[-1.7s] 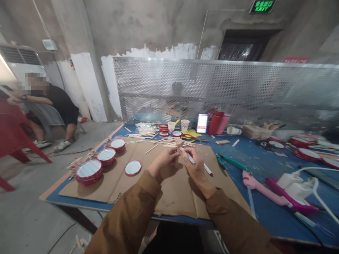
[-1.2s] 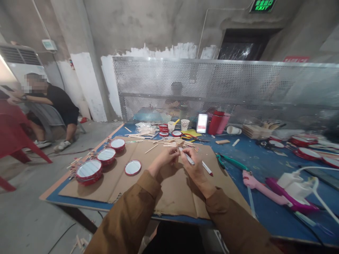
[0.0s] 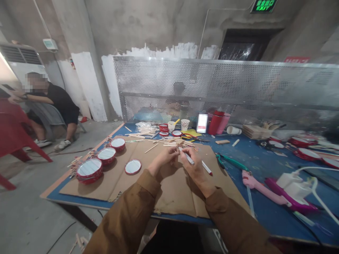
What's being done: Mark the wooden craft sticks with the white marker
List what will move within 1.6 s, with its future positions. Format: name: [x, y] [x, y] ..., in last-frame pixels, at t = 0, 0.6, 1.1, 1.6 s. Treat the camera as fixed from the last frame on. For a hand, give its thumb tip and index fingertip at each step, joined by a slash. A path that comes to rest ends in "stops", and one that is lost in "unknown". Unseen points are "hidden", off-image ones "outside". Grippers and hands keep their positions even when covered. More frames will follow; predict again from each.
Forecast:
white marker: [188, 157] [191, 155] [178, 159] [179, 154]
left hand: [185, 153]/[180, 155] [182, 148]/[178, 150] [183, 156]/[178, 155] [180, 159]/[178, 159]
right hand: [182, 152]/[181, 153] [183, 148]/[182, 149] [171, 157]/[173, 163] [172, 152]/[175, 160]

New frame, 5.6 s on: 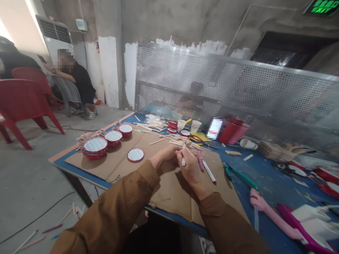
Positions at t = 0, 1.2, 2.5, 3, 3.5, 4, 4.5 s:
white marker: [184, 155] [187, 154] hidden [199, 157] stops
left hand: [186, 158]/[184, 157] [188, 152]/[182, 157] [190, 153]/[182, 158] stops
right hand: [178, 151]/[178, 158] [182, 149]/[180, 150] unknown

